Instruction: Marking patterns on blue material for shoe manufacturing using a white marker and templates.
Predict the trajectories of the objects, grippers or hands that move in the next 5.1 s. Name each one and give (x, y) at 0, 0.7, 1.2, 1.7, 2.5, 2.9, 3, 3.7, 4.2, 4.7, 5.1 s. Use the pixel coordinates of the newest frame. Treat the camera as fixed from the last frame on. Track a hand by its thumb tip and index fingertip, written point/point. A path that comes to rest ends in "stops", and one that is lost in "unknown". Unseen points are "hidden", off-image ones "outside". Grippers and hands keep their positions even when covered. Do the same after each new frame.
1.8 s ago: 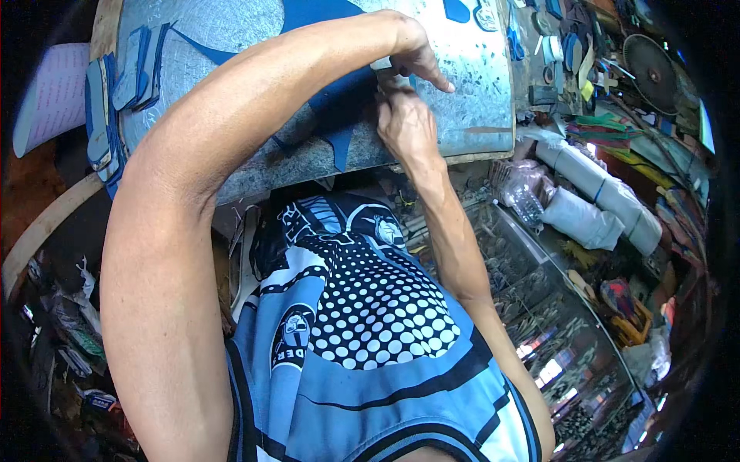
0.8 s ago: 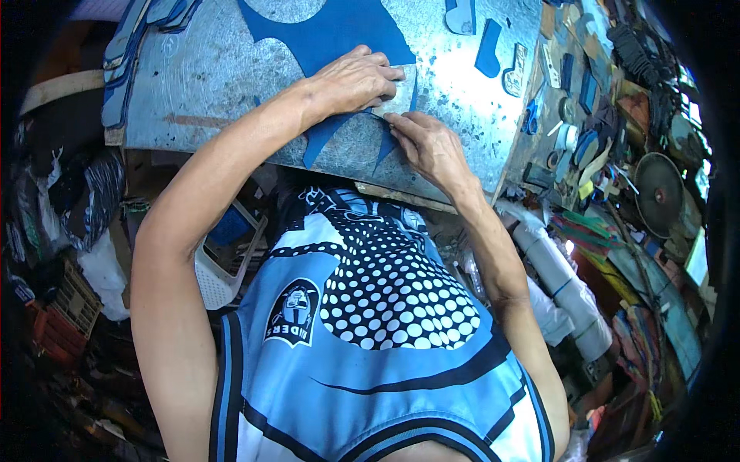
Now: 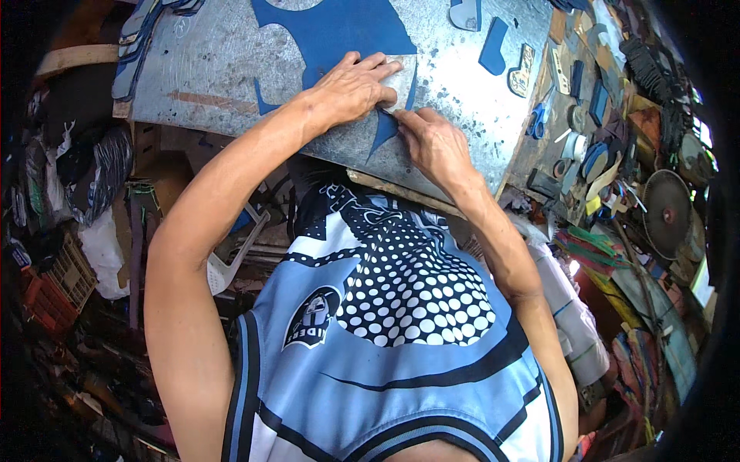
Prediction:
beige four-sided template: (400, 83) (394, 89) (396, 94) (399, 90) (402, 84) (405, 92) (405, 95) (407, 103) (407, 102) (417, 121) (486, 159)
brass-handled cutting knife: (391, 114) (400, 60) (391, 65) (412, 65) (446, 66) (423, 78) (423, 79) (409, 142) (408, 139) (426, 169) (502, 188)
left hand: (372, 100)/(387, 96) (390, 121)/(384, 107) (388, 126)/(383, 112) (386, 126)/(384, 103) (390, 124)/(391, 96) (392, 114)/(410, 83) (391, 113)/(410, 84) (397, 118)/(421, 92) (387, 125)/(414, 87) (390, 128)/(418, 104) (435, 206)/(451, 172)
right hand: (407, 131)/(400, 118) (414, 66)/(410, 56) (404, 69)/(395, 59) (425, 69)/(412, 59) (445, 74)/(445, 60) (426, 87)/(431, 74) (427, 87)/(430, 74) (410, 148)/(415, 137) (405, 158)/(413, 144) (431, 142)/(427, 142) (491, 176)/(508, 176)

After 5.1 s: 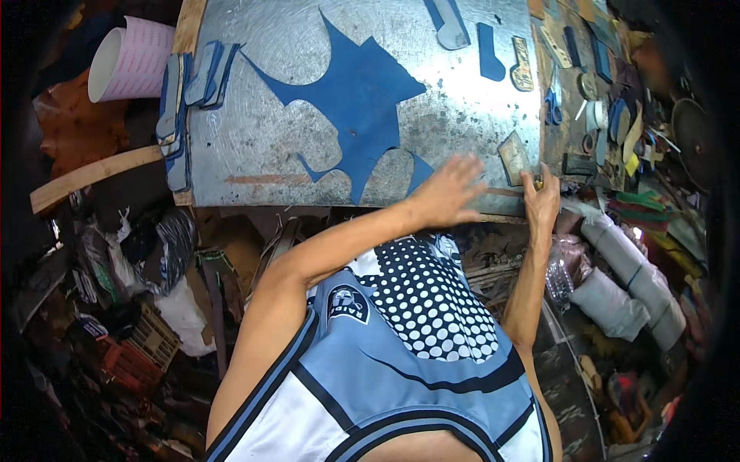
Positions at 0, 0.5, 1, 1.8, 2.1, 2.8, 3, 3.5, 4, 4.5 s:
large blue leather sheet: (361, 95) (361, 95) (360, 90) (360, 95) (359, 97) (365, 99) (365, 97) (358, 107) (372, 118) (389, 104)
beige four-sided template: (515, 158) (515, 154) (520, 155) (500, 151) (496, 154) (492, 152) (493, 153) (494, 158) (445, 113) (372, 123)
brass-handled cutting knife: (538, 181) (531, 173) (531, 177) (516, 168) (512, 170) (509, 170) (511, 170) (515, 177) (487, 142) (415, 132)
left hand: (477, 217)/(484, 181) (450, 235)/(460, 205) (412, 173)/(400, 133) (395, 207)/(378, 171) (394, 187)/(374, 150) (442, 176)/(434, 134) (410, 184)/(400, 149) (377, 191)/(376, 171) (410, 215)/(406, 194) (363, 155)/(351, 128)
right hand: (524, 173)/(541, 167) (509, 173)/(534, 160) (507, 171)/(535, 161) (487, 163)/(519, 159) (482, 169)/(514, 162) (482, 171)/(513, 161) (484, 171)/(513, 161) (492, 173)/(513, 164) (466, 134)/(471, 122) (396, 137)/(393, 128)

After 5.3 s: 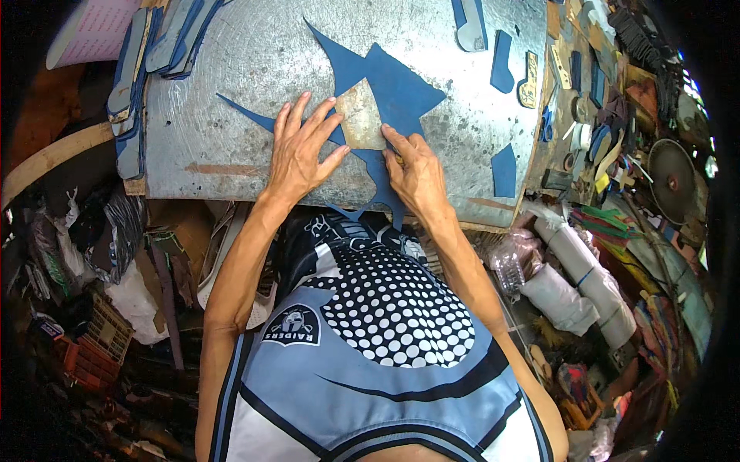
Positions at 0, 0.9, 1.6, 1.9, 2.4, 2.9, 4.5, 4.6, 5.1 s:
beige four-sided template: (361, 115) (367, 116) (366, 101) (364, 103) (377, 111) (379, 113) (363, 110) (362, 110) (374, 121)
brass-handled cutting knife: (395, 156) (395, 219) (354, 119) (353, 119) (359, 142) (345, 144) (395, 149) (441, 164) (355, 94)
left hand: (343, 149)/(341, 118) (353, 141)/(352, 124) (424, 140)/(401, 111) (429, 143)/(390, 109) (351, 125)/(358, 120) (349, 113)/(363, 115) (357, 145)/(360, 127) (357, 145)/(357, 129) (374, 146)/(366, 135)
right hand: (390, 156)/(388, 129) (400, 229)/(398, 204) (352, 129)/(353, 111) (353, 127)/(353, 107) (363, 155)/(364, 139) (347, 166)/(347, 146) (410, 156)/(399, 145) (455, 168)/(447, 158) (372, 93)/(359, 83)

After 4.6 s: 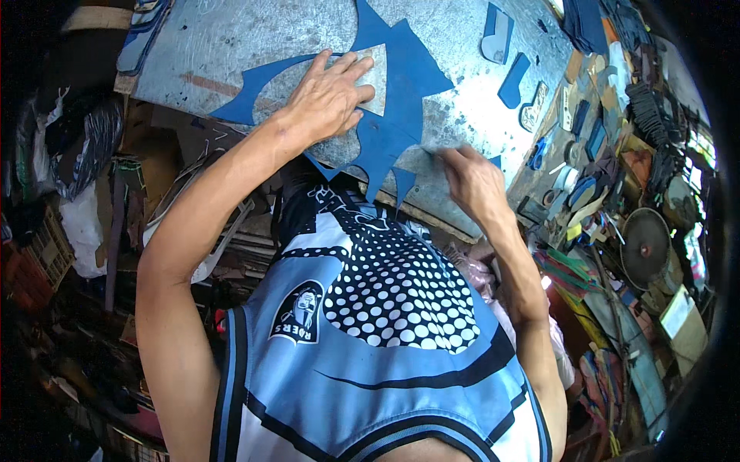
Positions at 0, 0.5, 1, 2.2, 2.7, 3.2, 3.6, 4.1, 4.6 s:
large blue leather sheet: (405, 87) (405, 87) (405, 87) (405, 87) (405, 87) (405, 87) (440, 110) (458, 255) hidden
beige four-sided template: (373, 79) (382, 92) (382, 91) (386, 95) (386, 95) (388, 97) (389, 99) (381, 86) (381, 86)
brass-handled cutting knife: (432, 154) (374, 59) (371, 60) (399, 69) (396, 122) (395, 161) (440, 164) (458, 287) (420, 229)
curved blue leather scrap: (249, 92) (249, 92) (249, 92) (249, 92) (249, 92) (249, 92) (249, 92) (300, 60) (305, 107)
pointed blue leather scrap: hidden hidden hidden (380, 25) (380, 25) (380, 25) (395, 32) (428, 212) hidden
left hand: (355, 110)/(361, 95) (373, 115)/(368, 104) (369, 112)/(369, 102) (366, 116)/(383, 81) (369, 116)/(384, 81) (372, 113)/(382, 80) (375, 108)/(383, 80) (286, 92)/(306, 63) (312, 135)/(331, 129)
right hand: (445, 162)/(439, 150) (391, 62)/(382, 51) (386, 61)/(375, 52) (403, 80)/(406, 61) (398, 129)/(402, 114) (398, 158)/(405, 143) (428, 160)/(442, 153) (453, 278)/(459, 277) (420, 221)/(430, 217)

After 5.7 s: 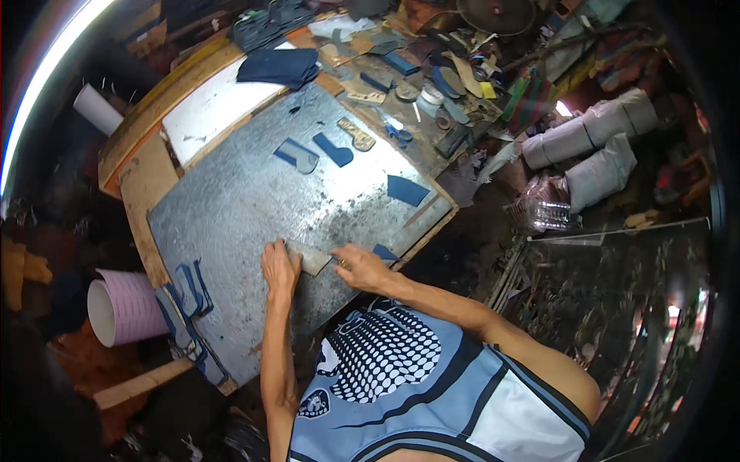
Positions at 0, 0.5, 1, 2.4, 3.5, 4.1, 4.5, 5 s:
beige four-sided template: (310, 259) (303, 259) (349, 238) (407, 195) stops
brass-handled cutting knife: (342, 263) (326, 266) (376, 222) (416, 136) hidden (422, 155) stops
white marker stick: (416, 112) (416, 112) (416, 112) (416, 112) (398, 124) (344, 238) (332, 245) (340, 237)
stack of short blue and grey pieces: (192, 289) (192, 289) (192, 289) (192, 289) (192, 289) (195, 277) (210, 225) (222, 202)
left hand: (298, 257)/(280, 239) (291, 250)/(282, 241) (334, 246)/(324, 238) (378, 275)/(373, 262) (193, 349)/(188, 349) (205, 287)/(192, 298) (218, 238)/(199, 245) (185, 309)/(181, 312)
right hand: (337, 269)/(334, 251) (330, 274)/(321, 254) (361, 228)/(362, 226) (411, 141)/(418, 138) (399, 137)/(395, 141) (342, 241)/(341, 235) (333, 249)/(333, 243) (340, 239)/(339, 232)

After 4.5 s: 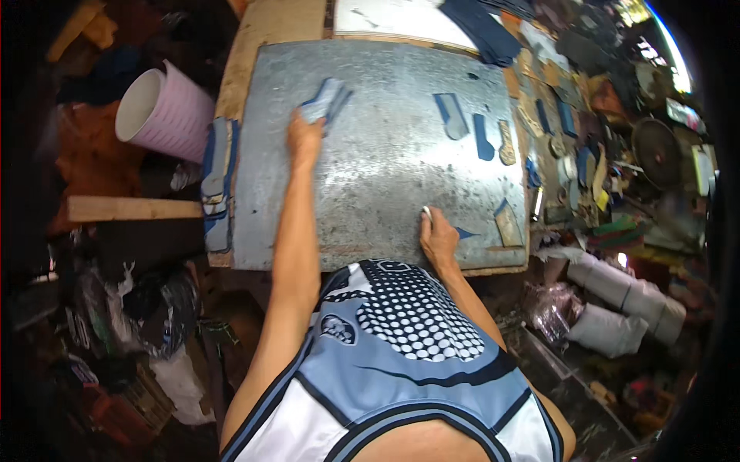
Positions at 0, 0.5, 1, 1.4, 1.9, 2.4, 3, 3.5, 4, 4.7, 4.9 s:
stack of short blue and grey pieces: (327, 102) (360, 93) stops
stack of long blue and grey pieces: (219, 182) (219, 182) (221, 182) (225, 178) (226, 179) (223, 176) (260, 113) (295, 136) stops
long blue leather strip: hidden hidden hidden hidden hidden hidden (221, 179) (223, 166) (224, 194) (225, 195) (272, 181)
left hand: (323, 119)/(295, 109) (235, 158)/(227, 157) (212, 190)/(212, 209) (222, 188)/(209, 204) (224, 184)/(215, 201) (226, 179)/(220, 188) (270, 139)/(244, 129) (242, 169)/(229, 173) (233, 220)/(223, 220) (227, 172)/(214, 176) (280, 159)/(263, 159)
right hand: (424, 215)/(427, 210) (434, 211)/(436, 205) (432, 211)/(435, 204) (431, 209)/(434, 203) (430, 211)/(433, 204) (427, 213)/(428, 207) (420, 220)/(421, 213) (425, 216)/(425, 208) (425, 213)/(427, 206) (429, 213)/(431, 206) (407, 217)/(409, 207)

